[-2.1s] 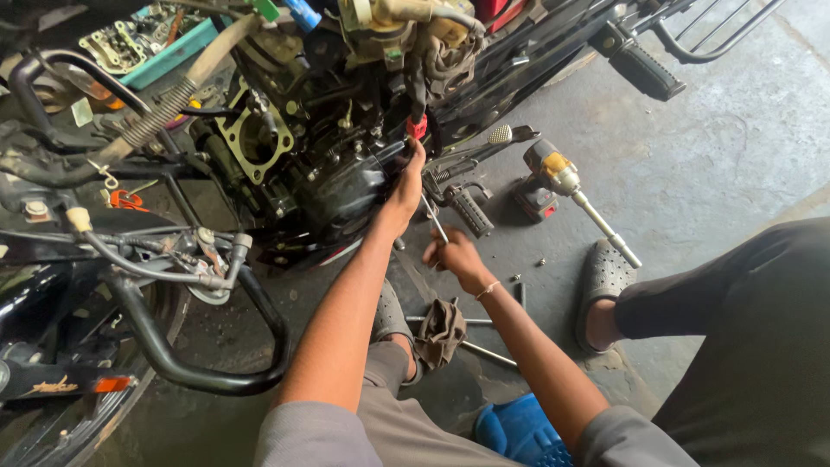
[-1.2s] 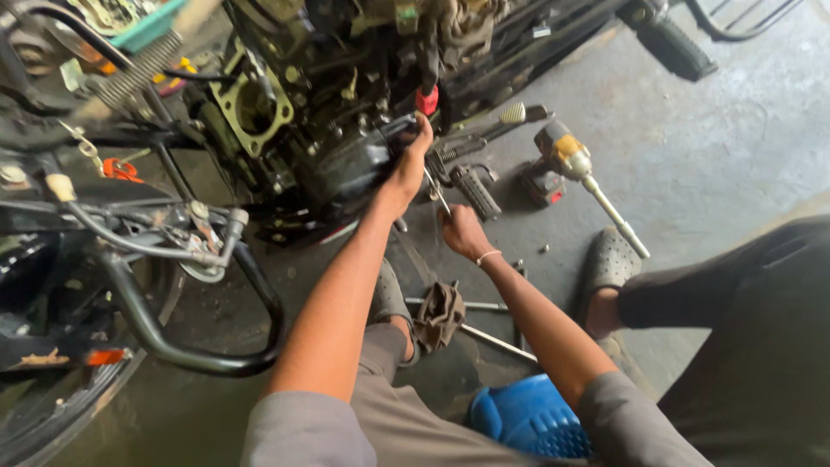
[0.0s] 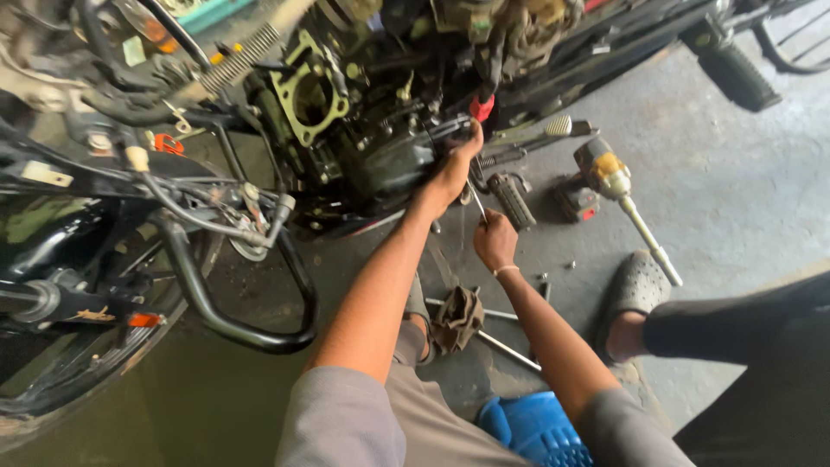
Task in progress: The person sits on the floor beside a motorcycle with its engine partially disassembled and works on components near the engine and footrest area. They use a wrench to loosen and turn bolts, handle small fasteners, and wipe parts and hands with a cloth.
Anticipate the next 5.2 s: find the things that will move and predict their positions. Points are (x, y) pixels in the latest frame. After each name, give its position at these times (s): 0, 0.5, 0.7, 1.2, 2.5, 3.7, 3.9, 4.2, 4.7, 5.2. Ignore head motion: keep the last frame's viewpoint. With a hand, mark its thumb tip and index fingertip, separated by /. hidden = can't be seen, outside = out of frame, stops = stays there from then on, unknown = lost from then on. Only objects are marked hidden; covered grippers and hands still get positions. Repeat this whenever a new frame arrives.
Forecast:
left hand: (486, 115)/(489, 123) (488, 111)/(488, 149) (485, 112)/(484, 141) (485, 112)/(484, 128) (487, 117)/(481, 145) (484, 121)/(471, 120) (485, 119)/(476, 117) (486, 119)/(482, 121) (488, 115)/(491, 124) (497, 116)/(500, 115)
right hand: (481, 215)/(477, 213) (469, 218)/(463, 208) (471, 218)/(465, 215) (469, 189)/(476, 182) (472, 194)/(466, 188) (468, 210)/(472, 186) (466, 207)/(465, 185) (466, 221)/(459, 202) (473, 230)/(460, 214) (469, 220)/(459, 220)

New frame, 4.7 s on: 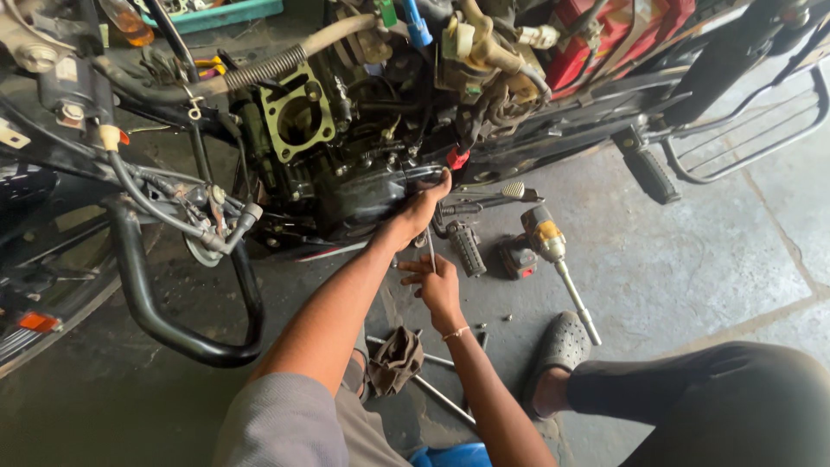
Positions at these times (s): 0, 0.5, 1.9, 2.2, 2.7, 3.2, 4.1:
left hand: (452, 170)/(452, 178) (460, 172)/(461, 172) (464, 172)/(463, 173) (464, 171)/(460, 170) (466, 168)/(462, 168) (468, 167)/(459, 164) (470, 177)/(462, 192)

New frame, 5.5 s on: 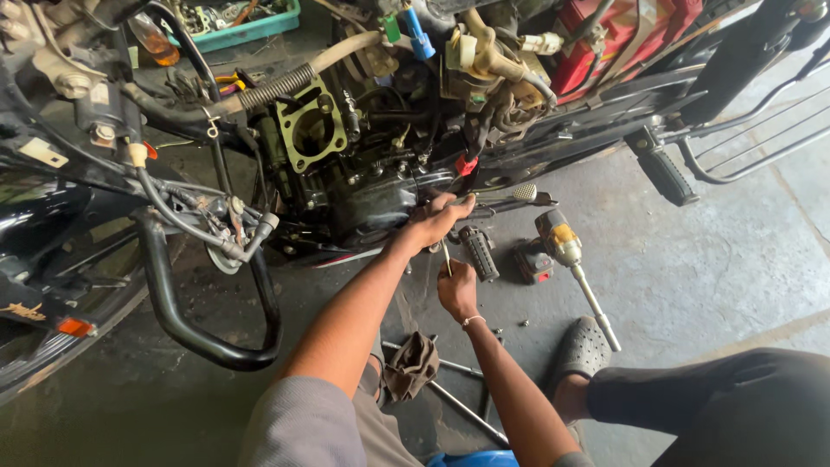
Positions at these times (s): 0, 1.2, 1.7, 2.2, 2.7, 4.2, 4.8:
slim silver wrench: (446, 257) (437, 251) (439, 254) (441, 252) (442, 254) (437, 247) (438, 242)
left hand: (479, 197)/(460, 200) (474, 211)/(452, 188) (472, 215)/(452, 194) (471, 203)/(454, 193) (467, 196)/(453, 194) (461, 183)/(444, 180) (462, 186)/(454, 183)
right hand: (443, 266)/(441, 270) (436, 261)/(428, 258) (441, 262)/(436, 261) (442, 259)/(439, 260) (443, 257)/(440, 260) (425, 258)/(424, 248) (438, 259)/(439, 240)

